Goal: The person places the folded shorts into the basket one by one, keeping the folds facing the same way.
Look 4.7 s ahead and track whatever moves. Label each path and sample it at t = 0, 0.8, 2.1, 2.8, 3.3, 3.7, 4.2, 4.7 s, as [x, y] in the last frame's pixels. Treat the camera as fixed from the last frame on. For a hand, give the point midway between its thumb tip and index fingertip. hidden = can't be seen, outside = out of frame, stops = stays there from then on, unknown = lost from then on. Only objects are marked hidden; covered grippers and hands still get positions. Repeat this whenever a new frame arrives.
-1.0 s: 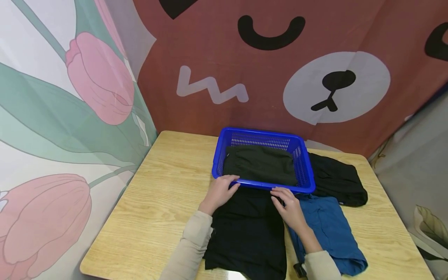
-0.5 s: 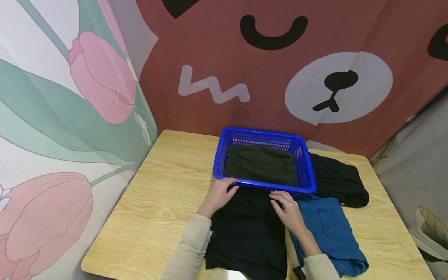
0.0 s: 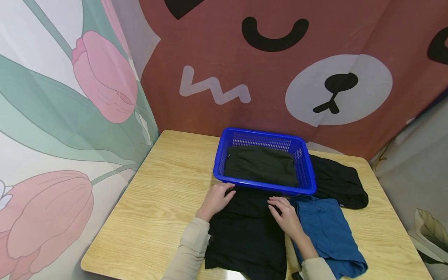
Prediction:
left hand: [237, 189] [231, 194] [212, 197] [209, 201] [210, 201] [213, 201] [220, 201] [230, 203]
right hand: [271, 206] [270, 209] [278, 210] [282, 209] [281, 210] [281, 210] [276, 211] [273, 211]

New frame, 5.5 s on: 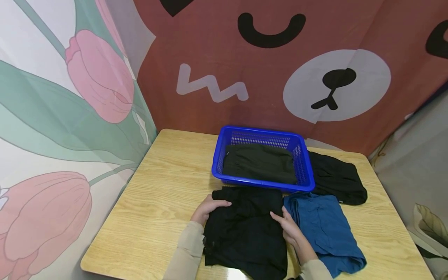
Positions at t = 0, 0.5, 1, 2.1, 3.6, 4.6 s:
black folded shorts: [246, 229] [246, 228] [247, 228] [250, 225] [259, 207] [263, 194]
left hand: [232, 202] [230, 199] [228, 200] [228, 196] [236, 182] [241, 172]
right hand: [275, 206] [276, 206] [278, 205] [284, 202] [296, 188] [301, 178]

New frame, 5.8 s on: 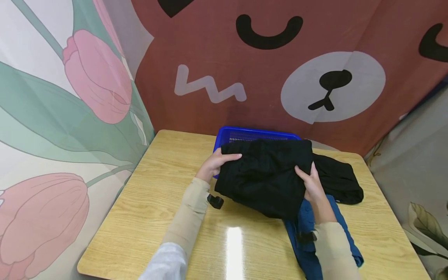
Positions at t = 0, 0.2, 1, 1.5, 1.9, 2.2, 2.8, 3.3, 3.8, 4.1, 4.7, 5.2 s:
black folded shorts: [265, 177] [266, 172] [268, 153] [270, 145] [270, 144] [269, 145] [264, 150] [262, 153] [261, 156] [260, 156] [259, 159] [258, 161]
left hand: [244, 154] [244, 151] [246, 129] [246, 126] [246, 127] [246, 130] [243, 136] [242, 139] [240, 140] [239, 141] [235, 141] [232, 145]
right hand: [301, 159] [302, 154] [307, 129] [309, 123] [307, 121] [306, 123] [299, 133] [296, 138] [292, 144] [291, 147] [291, 149] [292, 151]

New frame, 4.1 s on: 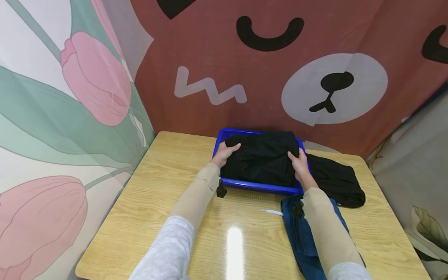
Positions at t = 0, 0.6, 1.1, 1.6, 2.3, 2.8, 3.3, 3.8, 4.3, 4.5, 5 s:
left hand: [239, 143] [235, 143] [232, 147] [237, 147] [251, 166] [250, 169] [245, 166] [245, 165] stops
right hand: [292, 149] [292, 151] [292, 153] [286, 154] [265, 171] [269, 174] [274, 175] [276, 174] [277, 169] [278, 167] [281, 169]

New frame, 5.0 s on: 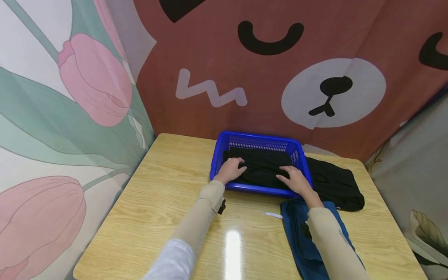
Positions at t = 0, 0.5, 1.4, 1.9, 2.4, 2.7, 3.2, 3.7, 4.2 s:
left hand: [248, 165] [249, 166] [256, 174] [260, 183] [264, 193] [266, 199] [271, 207] [273, 213] [275, 214]
right hand: [280, 172] [284, 174] [291, 183] [298, 190] [300, 198] [302, 202] [306, 204] [316, 207] [328, 211]

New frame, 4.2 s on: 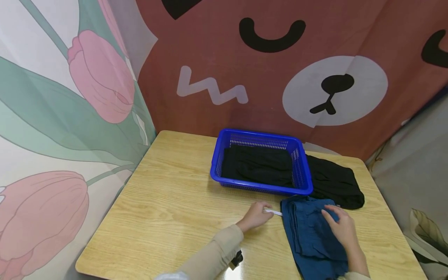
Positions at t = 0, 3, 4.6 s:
left hand: [275, 211] [292, 214] [299, 233]
right hand: [327, 209] [335, 226] [334, 219]

